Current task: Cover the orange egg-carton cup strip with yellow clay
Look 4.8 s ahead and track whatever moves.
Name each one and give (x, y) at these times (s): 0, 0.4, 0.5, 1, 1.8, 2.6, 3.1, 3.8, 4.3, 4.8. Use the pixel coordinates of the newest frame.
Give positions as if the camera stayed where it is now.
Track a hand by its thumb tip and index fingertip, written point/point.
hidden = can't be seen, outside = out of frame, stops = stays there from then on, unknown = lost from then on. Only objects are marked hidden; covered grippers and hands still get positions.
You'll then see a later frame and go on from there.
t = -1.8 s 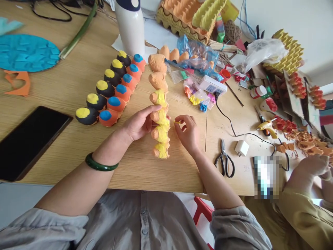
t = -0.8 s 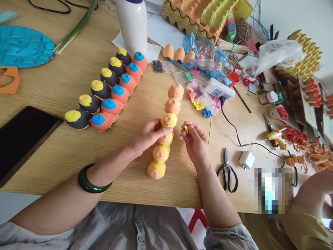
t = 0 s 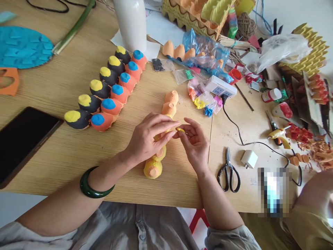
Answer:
orange egg-carton strip partly covered in yellow clay: (162, 135) (162, 135) (162, 135) (162, 135) (162, 135) (162, 135) (165, 134) (175, 134) (170, 129) (171, 131)
small piece of yellow clay: (180, 129) (178, 132) (178, 132) (178, 133) hidden hidden (177, 130) (187, 130) (182, 138) (192, 139)
left hand: (173, 130)/(182, 124) (175, 131)/(178, 132) (175, 131)/(178, 132) (176, 133)/(179, 134) (176, 135)/(178, 137) (178, 137)/(183, 134) (168, 126)/(157, 111) (179, 135)/(181, 130) (177, 129)/(177, 121) (176, 132)/(172, 134)
right hand: (178, 132)/(184, 120) (179, 133)/(179, 122) (179, 132)/(177, 127) (179, 131)/(175, 138) (176, 132)/(175, 140) (180, 131)/(179, 140) (178, 126)/(178, 133) (190, 127)/(185, 133) (184, 131)/(181, 136) (178, 135)/(177, 138)

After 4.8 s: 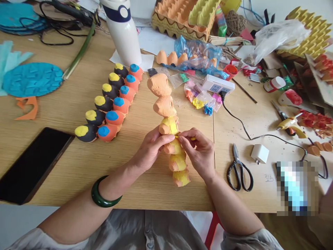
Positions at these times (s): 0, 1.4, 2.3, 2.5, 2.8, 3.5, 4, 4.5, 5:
small piece of yellow clay: (192, 139) (182, 142) hidden hidden hidden hidden hidden hidden hidden
left hand: (175, 134)/(172, 136) (171, 135)/(175, 120) (174, 139)/(171, 135) (176, 138)/(173, 129) (175, 138)/(171, 133) (175, 139)/(170, 135) (173, 137)/(174, 132) stops
right hand: (178, 136)/(177, 139) (171, 143)/(170, 145) (178, 138)/(180, 153) (177, 138)/(178, 152) (178, 137)/(181, 152) (173, 141)/(175, 151) (177, 137)/(181, 150) (172, 142)/(176, 147) (169, 146)/(174, 147)

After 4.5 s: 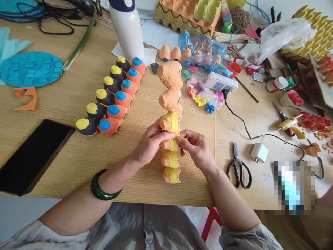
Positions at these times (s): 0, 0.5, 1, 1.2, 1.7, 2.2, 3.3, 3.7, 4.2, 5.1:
orange egg-carton strip partly covered in yellow clay: (171, 128) (170, 127) (168, 127) (168, 127) (172, 129) (174, 131) (179, 127) stops
left hand: (177, 132)/(177, 127) (177, 132)/(175, 128) (174, 133)/(173, 130) (173, 135)/(173, 132) (174, 137)/(180, 130) (174, 137)/(180, 128) (175, 136)/(180, 131) (178, 131)/(182, 128) (178, 132)/(181, 125) (176, 133)/(184, 125)
right hand: (175, 137)/(178, 144) (172, 141)/(176, 143) (182, 134)/(177, 144) (178, 137)/(176, 145) (174, 140)/(179, 148) (181, 132)/(188, 148) (189, 126)/(187, 142) (188, 128)/(186, 140) stops

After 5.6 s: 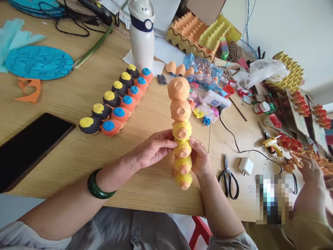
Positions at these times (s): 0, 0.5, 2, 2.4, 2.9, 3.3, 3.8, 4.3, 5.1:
orange egg-carton strip partly covered in yellow clay: (182, 138) (181, 138) (170, 142) (171, 150) (167, 146) stops
left hand: (180, 143)/(185, 136) (179, 141)/(183, 133) (175, 134)/(169, 136) (175, 144)/(172, 143) (180, 139)/(183, 134) (181, 141)/(182, 139) (180, 140)/(181, 141) (182, 139)/(181, 139) (180, 141)/(184, 141)
right hand: (189, 139)/(184, 146) (189, 139)/(184, 148) (187, 135)/(183, 136) (187, 135)/(183, 135) (188, 136)/(183, 140) (188, 137)/(181, 147) (183, 137)/(178, 146) (191, 132)/(178, 142) (185, 136)/(181, 147)

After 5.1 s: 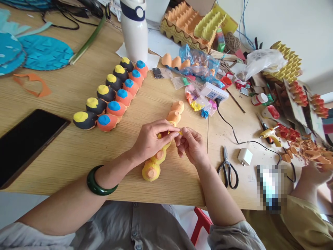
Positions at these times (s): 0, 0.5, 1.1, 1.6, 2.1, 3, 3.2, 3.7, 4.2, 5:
left hand: (178, 133)/(181, 132) (180, 137)/(178, 142) (202, 181)/(210, 155) (187, 154)/(181, 154) (173, 132)/(180, 122) (174, 132)/(176, 131) (174, 132)/(177, 130) (174, 132)/(177, 129) (175, 132)/(176, 132) (173, 129)/(173, 129)
right hand: (182, 127)/(179, 138) (186, 122)/(183, 132) (186, 123)/(180, 130) (182, 126)/(181, 128) (184, 127)/(181, 127) (179, 129)/(175, 137) (179, 128)/(176, 137) (178, 128)/(176, 136) (179, 129)/(176, 137) (181, 128)/(178, 129)

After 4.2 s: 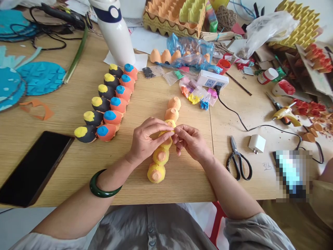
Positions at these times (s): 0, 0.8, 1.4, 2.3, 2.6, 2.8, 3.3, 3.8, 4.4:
orange egg-carton strip partly covered in yellow clay: (166, 138) (166, 138) (166, 138) (168, 135) (171, 124) (173, 121) (169, 127) (168, 131) (168, 133)
small piece of yellow clay: (174, 130) (173, 125) hidden hidden hidden hidden hidden (183, 136) (182, 139)
left hand: (173, 131)/(174, 131) (170, 128)/(170, 129) (172, 132)/(175, 129) (171, 134)/(169, 117) (170, 131)/(169, 117) (171, 133)/(165, 110) (167, 126)/(172, 119) (169, 131)/(171, 124) (170, 133)/(171, 128)
right hand: (175, 127)/(175, 136) (177, 126)/(177, 127) (174, 129)/(175, 135) (178, 124)/(178, 128) (180, 125)/(179, 127) (177, 128)/(176, 128) (174, 130)/(174, 132) (170, 134)/(170, 137) (169, 138)/(168, 141)

